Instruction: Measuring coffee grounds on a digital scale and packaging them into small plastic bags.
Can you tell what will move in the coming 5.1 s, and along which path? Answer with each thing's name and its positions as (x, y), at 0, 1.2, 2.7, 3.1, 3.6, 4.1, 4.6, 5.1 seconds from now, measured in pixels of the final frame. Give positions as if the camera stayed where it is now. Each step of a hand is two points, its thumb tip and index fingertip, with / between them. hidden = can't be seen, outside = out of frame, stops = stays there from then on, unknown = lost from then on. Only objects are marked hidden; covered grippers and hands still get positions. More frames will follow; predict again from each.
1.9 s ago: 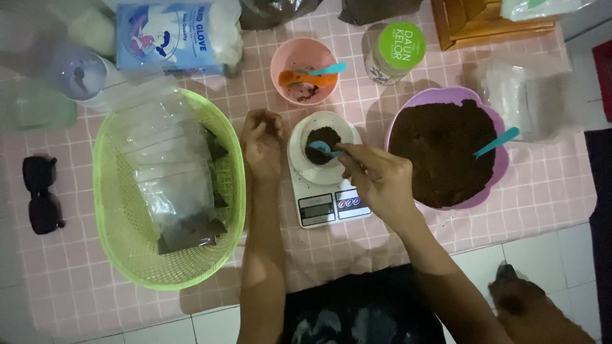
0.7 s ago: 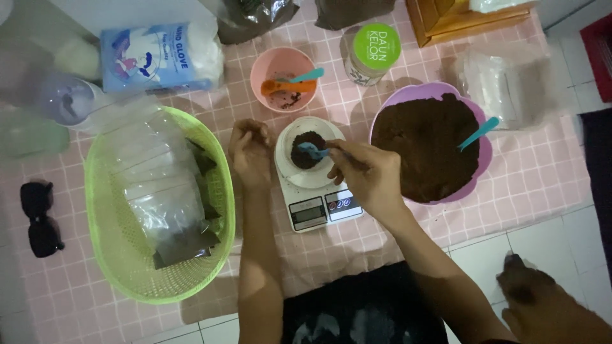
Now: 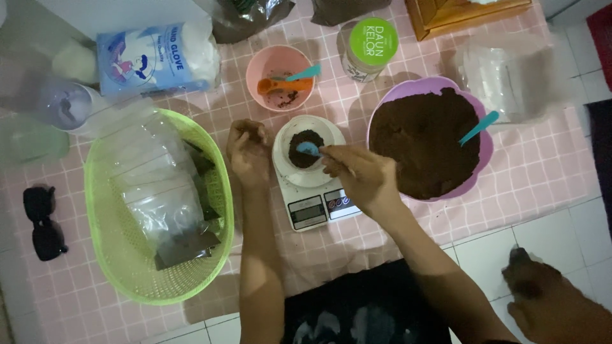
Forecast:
blue measuring scoop: (318, 151) (438, 126) (443, 118) (415, 123) (397, 135) (431, 131) (444, 115) (417, 134)
right hand: (326, 158)/(323, 151) (470, 119)/(465, 118) (451, 125)/(455, 112) (418, 133)/(419, 127) (396, 146)/(392, 142) (461, 129)/(454, 122) (440, 127)/(442, 116) (402, 141)/(410, 131)

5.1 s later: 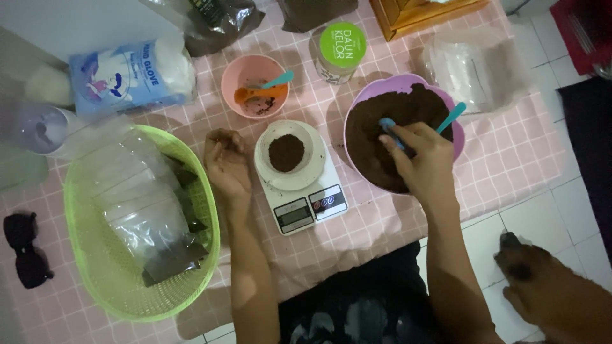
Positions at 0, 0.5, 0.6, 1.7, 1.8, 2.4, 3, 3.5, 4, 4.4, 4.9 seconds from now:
blue measuring scoop: (393, 133) (404, 108) (403, 110) (388, 136) (386, 135) (419, 120) (417, 114) (347, 130) (308, 146) stops
right hand: (380, 141)/(386, 131) (409, 109)/(403, 101) (404, 108)/(402, 101) (368, 159)/(374, 147) (367, 159)/(374, 148) (438, 103)/(430, 130) (437, 97)/(428, 111) (362, 111)/(354, 128) (306, 151)/(299, 148) (302, 158)/(297, 154) (306, 155)/(299, 150)

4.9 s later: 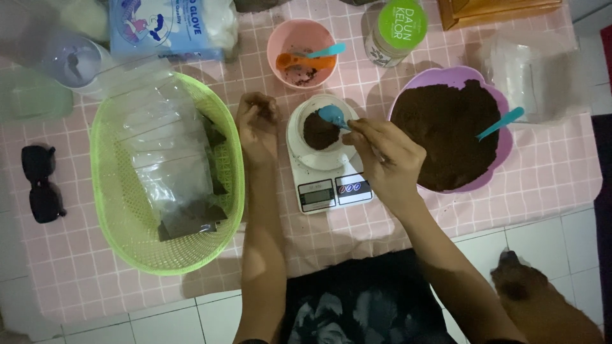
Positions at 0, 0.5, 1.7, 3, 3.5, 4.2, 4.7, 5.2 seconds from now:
blue measuring scoop: (342, 122) (332, 137) (451, 114) (474, 137) stops
small clear plastic bag: hidden hidden hidden hidden (540, 66) (499, 54) (315, 115) (303, 148)
left hand: (254, 106)/(261, 98) (255, 107)/(260, 97) (257, 108)/(263, 97) (256, 97)/(264, 90) (257, 97)/(264, 94) (271, 115)/(260, 100) (347, 143)/(291, 89) (335, 163)/(313, 132)
right hand: (355, 130)/(349, 123) (343, 137)/(339, 135) (469, 105)/(474, 102) (511, 90)/(527, 87) (558, 78)/(570, 73) (483, 97)/(485, 82) (322, 161)/(348, 159) (323, 169)/(334, 162)

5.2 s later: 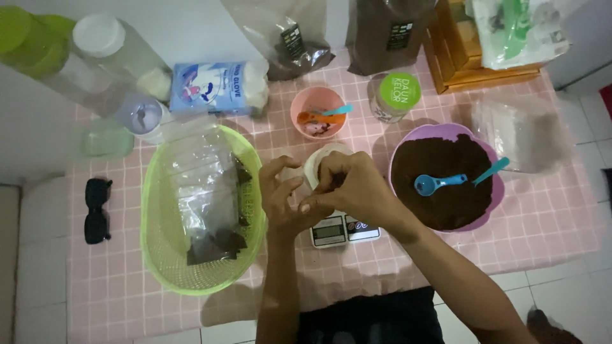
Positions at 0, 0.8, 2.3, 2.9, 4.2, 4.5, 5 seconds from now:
small clear plastic bag: (295, 187) (295, 186) (300, 187) (297, 203) (290, 201) (298, 203) (289, 194)
left hand: (317, 197)/(302, 175) (328, 190)/(296, 150) (311, 206)/(304, 203) (333, 216)/(289, 168) (295, 184)/(284, 178) (326, 197)/(288, 176) (320, 196)/(285, 163)
right hand: (314, 206)/(322, 200) (303, 196)/(297, 189) (319, 172)/(332, 171) (309, 191)/(312, 184) (299, 222)/(304, 213) (330, 230)/(328, 208) (484, 166)/(488, 161)

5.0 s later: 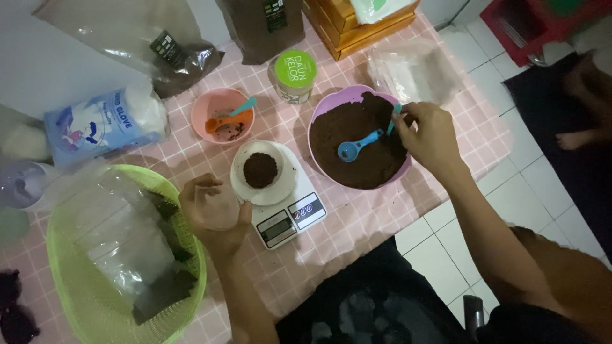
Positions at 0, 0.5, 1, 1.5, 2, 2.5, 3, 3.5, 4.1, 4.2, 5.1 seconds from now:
blue measuring scoop: (361, 145) (361, 145) (359, 145) (357, 134) (359, 114) (365, 103) stops
teal plastic spoon: (393, 120) (399, 127) (393, 124) (393, 124) (393, 124) (393, 124) (371, 132) (369, 128) (220, 166) (216, 164) (205, 163)
small clear plastic bag: (217, 207) (212, 206) (211, 208) (208, 211) (209, 209) (209, 205) (213, 204) (215, 201) (231, 195) (231, 194) (238, 194)
left hand: (250, 199)/(203, 176) (246, 201)/(199, 178) (242, 200)/(202, 180) (238, 205)/(196, 182) (239, 202)/(200, 181) (237, 201)/(201, 179) (239, 199)/(204, 176) (241, 198)/(208, 174) (253, 190)/(223, 170) (254, 190)/(224, 170) (259, 192)/(227, 170)
right hand: (398, 121)/(399, 115) (399, 120)/(409, 119) (372, 147)/(367, 130) (372, 139)/(370, 129) (368, 113)/(368, 115) (374, 92)/(372, 74) (407, 107)/(411, 98) (416, 103)/(420, 102) (285, 125)/(289, 110) (275, 126)/(274, 112) (288, 116)/(287, 109)

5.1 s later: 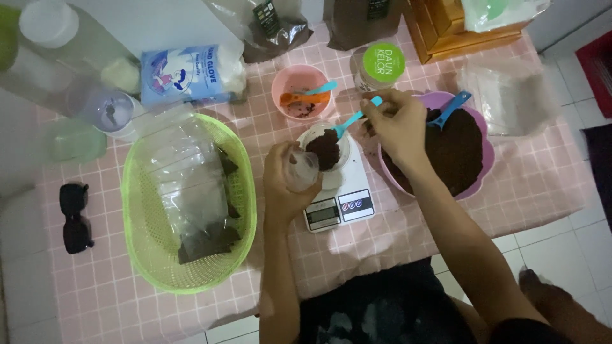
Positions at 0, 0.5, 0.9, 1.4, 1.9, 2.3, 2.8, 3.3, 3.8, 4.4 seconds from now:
teal plastic spoon: (352, 119) (318, 145) (310, 151) (336, 146) (345, 145) (333, 156) (307, 175) (304, 181) (345, 152) (344, 158)
right hand: (366, 106)/(366, 98) (332, 125)/(336, 115) (343, 131)/(347, 122) (347, 134)/(346, 130) (360, 132)/(362, 123) (353, 139)/(355, 126) (325, 156)/(325, 145) (332, 171)/(332, 161) (372, 132)/(371, 126) (365, 144)/(364, 140)

